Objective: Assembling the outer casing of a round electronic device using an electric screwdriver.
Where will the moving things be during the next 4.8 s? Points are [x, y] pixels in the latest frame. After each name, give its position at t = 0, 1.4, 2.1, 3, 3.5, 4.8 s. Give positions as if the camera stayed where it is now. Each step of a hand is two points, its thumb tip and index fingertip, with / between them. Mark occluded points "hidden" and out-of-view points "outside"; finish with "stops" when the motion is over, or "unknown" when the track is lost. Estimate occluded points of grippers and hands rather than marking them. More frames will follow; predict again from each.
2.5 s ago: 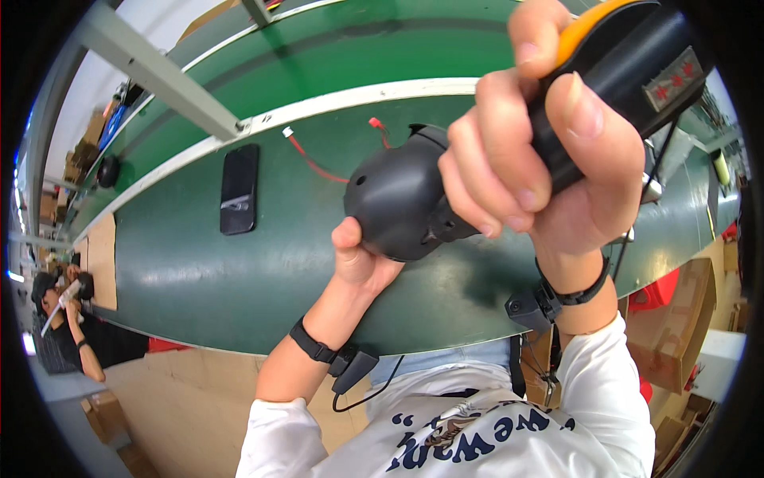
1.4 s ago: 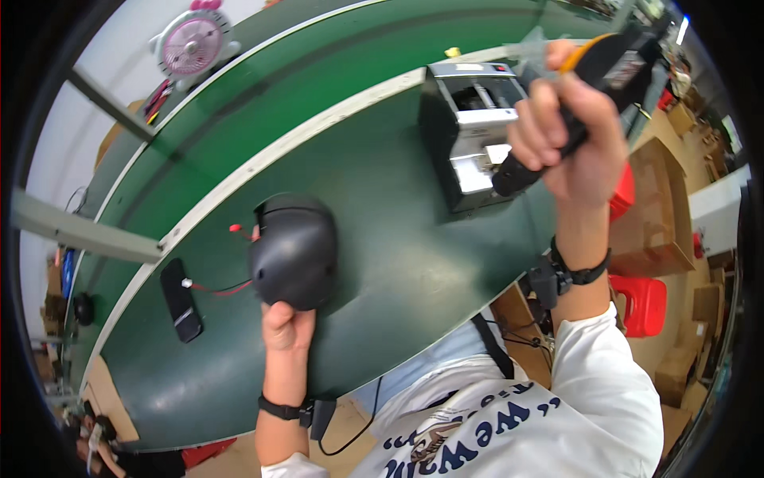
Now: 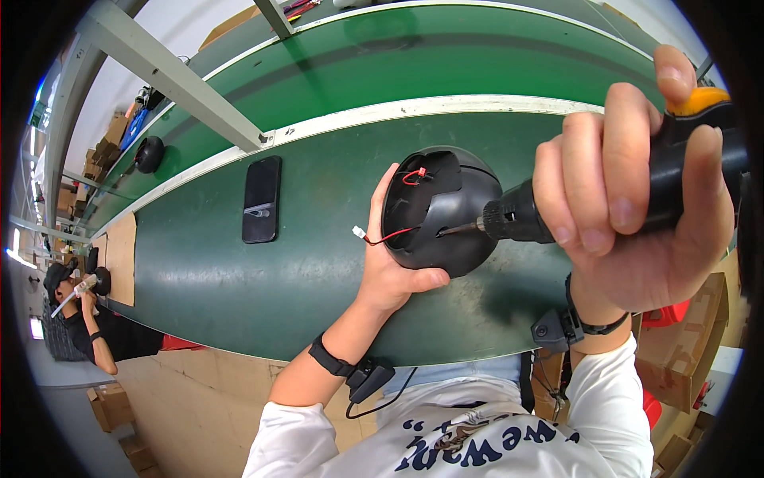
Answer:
black electric screwdriver with yellow trigger: [627, 185] [590, 196] [728, 259] [632, 359] [575, 332] [613, 364]
round black device casing with red wires: [442, 212] [455, 240] [455, 218] [610, 378] [568, 319] [602, 330]
left hand: [451, 275]/[402, 162] [445, 305]/[433, 176] [461, 296]/[417, 163] [519, 364]/[579, 324] [542, 330]/[577, 314] [549, 333]/[587, 320]
right hand: [721, 142]/[661, 56] [675, 173]/[606, 101] unknown

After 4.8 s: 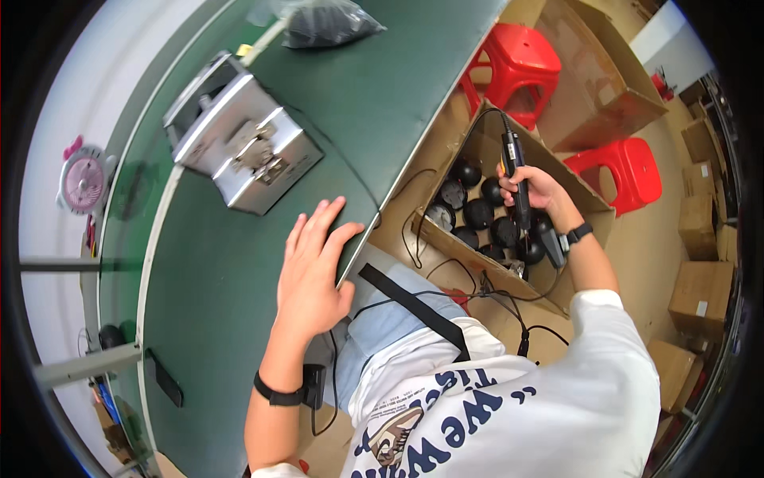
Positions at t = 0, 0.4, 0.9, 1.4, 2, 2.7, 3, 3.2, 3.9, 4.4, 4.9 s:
black electric screwdriver with yellow trigger: [518, 182] [409, 135] [204, 200] [235, 220] [194, 228] [195, 290] [156, 116] [153, 75] [59, 252] [51, 303] [60, 302]
round black device casing with red wires: [110, 337] [110, 337] [110, 337] [111, 317] [108, 305] [144, 374] [153, 332] [165, 321] [161, 327] [158, 334] [163, 336]
left hand: [334, 283]/[353, 232] [314, 339]/[305, 306] [164, 325]/[150, 314] [116, 296]/[120, 342] [106, 312]/[109, 299] [196, 405]/[146, 295] [162, 387]/[164, 301] [165, 376]/[168, 302] [154, 376]/[165, 297] [150, 377]/[162, 298] [154, 385]/[158, 305]
right hand: [511, 179]/[502, 175] [427, 74]/[404, 69] [182, 227]/[177, 204] [216, 246]/[219, 218] [183, 262]/[169, 216] [159, 298]/[172, 266] [135, 143]/[142, 122] [134, 102]/[136, 81] [41, 231]/[36, 222] [45, 303]/[40, 288] [59, 309]/[54, 293]

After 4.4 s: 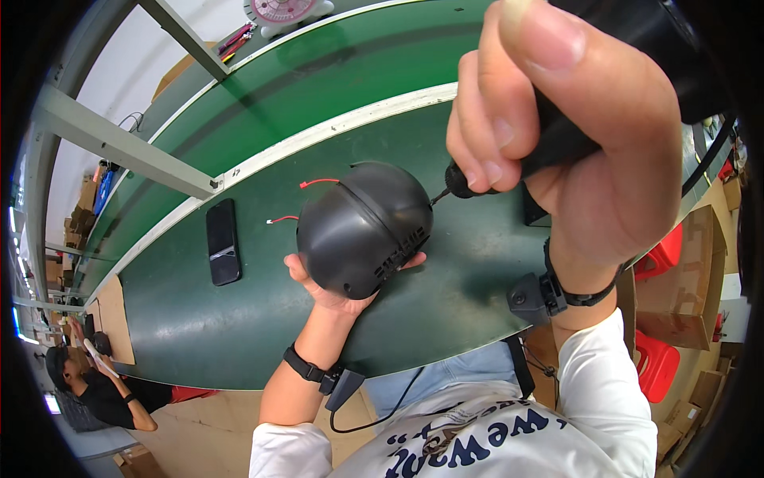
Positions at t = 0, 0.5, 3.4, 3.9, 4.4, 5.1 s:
black electric screwdriver with yellow trigger: [573, 102] [500, 91] hidden hidden [395, 192] [677, 180]
round black device casing with red wires: [364, 229] [354, 232] [307, 249] [302, 252] [321, 255] [393, 223]
left hand: [278, 258]/[360, 187] [261, 264]/[346, 187] [312, 236]/[358, 187] [303, 243]/[357, 193] [301, 248]/[358, 194] [309, 249]/[349, 189]
right hand: [600, 102]/[537, 30] [492, 89]/[437, 39] unknown

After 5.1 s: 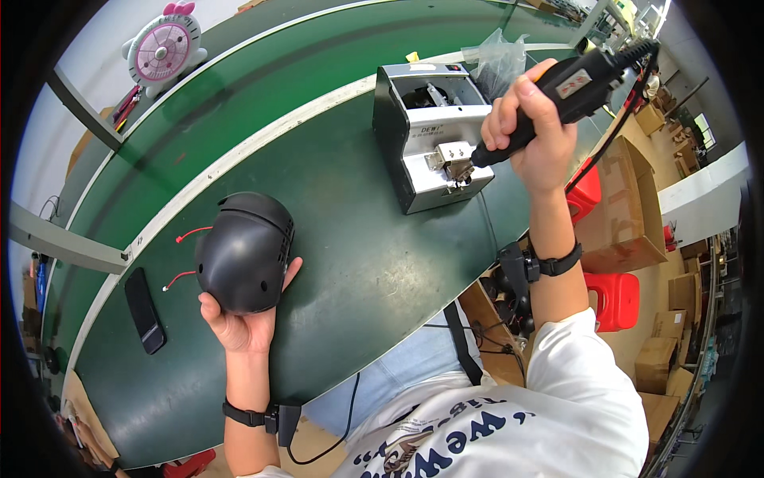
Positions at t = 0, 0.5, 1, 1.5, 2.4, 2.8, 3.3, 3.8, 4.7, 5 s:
black electric screwdriver with yellow trigger: [543, 110] [478, 104] [228, 180] [213, 195] [192, 241] [261, 200] [371, 194] [305, 196] [319, 220] [306, 217]
round black device casing with red wires: [245, 252] [249, 248] [243, 248] [245, 250] [250, 261] [244, 255] [291, 276] [235, 246] [253, 233] [238, 243]
left hand: [196, 296]/[227, 232] [233, 297]/[224, 229] [250, 299]/[210, 223] [253, 300]/[214, 225] [241, 315]/[233, 220] [246, 303]/[224, 217] [331, 333]/[229, 227] [203, 289]/[208, 227] [211, 265]/[227, 220] [207, 284]/[208, 231]
right hand: [525, 81]/[524, 79] [558, 10]/outside outside/[152, 32] [248, 17]/[142, 73] [185, 169]/[145, 144] [402, 55]/outside [327, 226]/[325, 179] [265, 195]/[268, 191] [295, 185]/[300, 205] [280, 190]/[290, 207]

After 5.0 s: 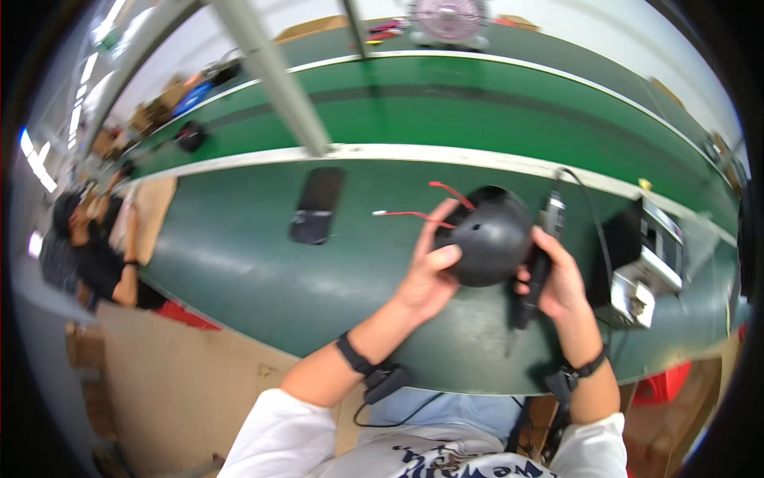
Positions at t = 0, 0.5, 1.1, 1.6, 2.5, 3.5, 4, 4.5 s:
black electric screwdriver with yellow trigger: [540, 261] [544, 264] [552, 259] [670, 342] [579, 419] [555, 393] [575, 426] [627, 420]
round black device casing with red wires: [483, 235] [490, 239] [501, 228] [609, 334] [564, 415] hidden hidden hidden
left hand: [455, 248]/[460, 203] [502, 298]/[465, 198] [507, 292]/[456, 185] [485, 245]/[485, 221] [479, 293]/[489, 264] [466, 259]/[459, 249] [473, 272]/[479, 260] [493, 276]/[495, 269]
right hand: [540, 227]/[532, 243] [539, 240]/[524, 238] [549, 236]/[537, 227] [656, 357]/[648, 308] [572, 420]/[584, 417] [551, 385]/[551, 392] [584, 411]/[582, 411] [646, 411]/[650, 396]

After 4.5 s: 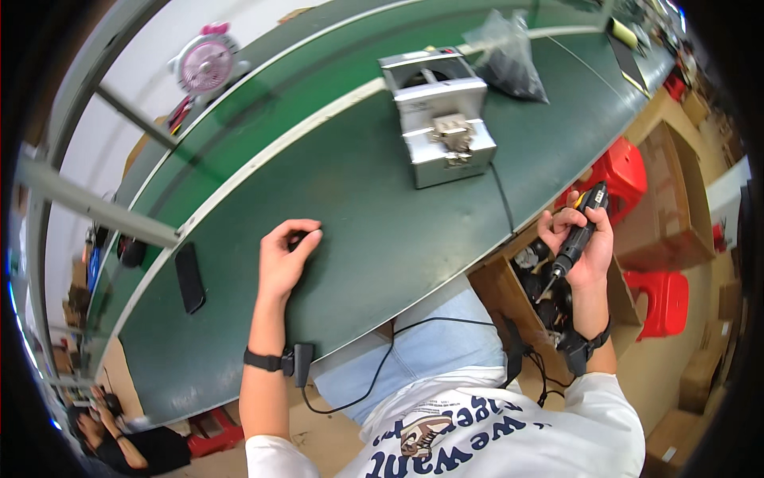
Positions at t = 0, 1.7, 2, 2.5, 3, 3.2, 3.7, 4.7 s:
black electric screwdriver with yellow trigger: [578, 235] [442, 196] [445, 199] [430, 210] [416, 225] [417, 227] [437, 211] [407, 236]
left hand: [317, 234]/[316, 228] [345, 237]/[349, 233] [319, 265]/[318, 273] [342, 251]/[340, 246] [379, 257]/[374, 249] [373, 255]/[372, 251] [185, 334]/[191, 329] [290, 346]/[281, 326]
right hand: [591, 210]/[579, 195] [478, 201]/[451, 181] [482, 198]/[459, 177] [467, 208]/[444, 191] [459, 222]/[434, 205] [459, 224]/[434, 208] [475, 207]/[452, 191] [441, 260]/[347, 155]

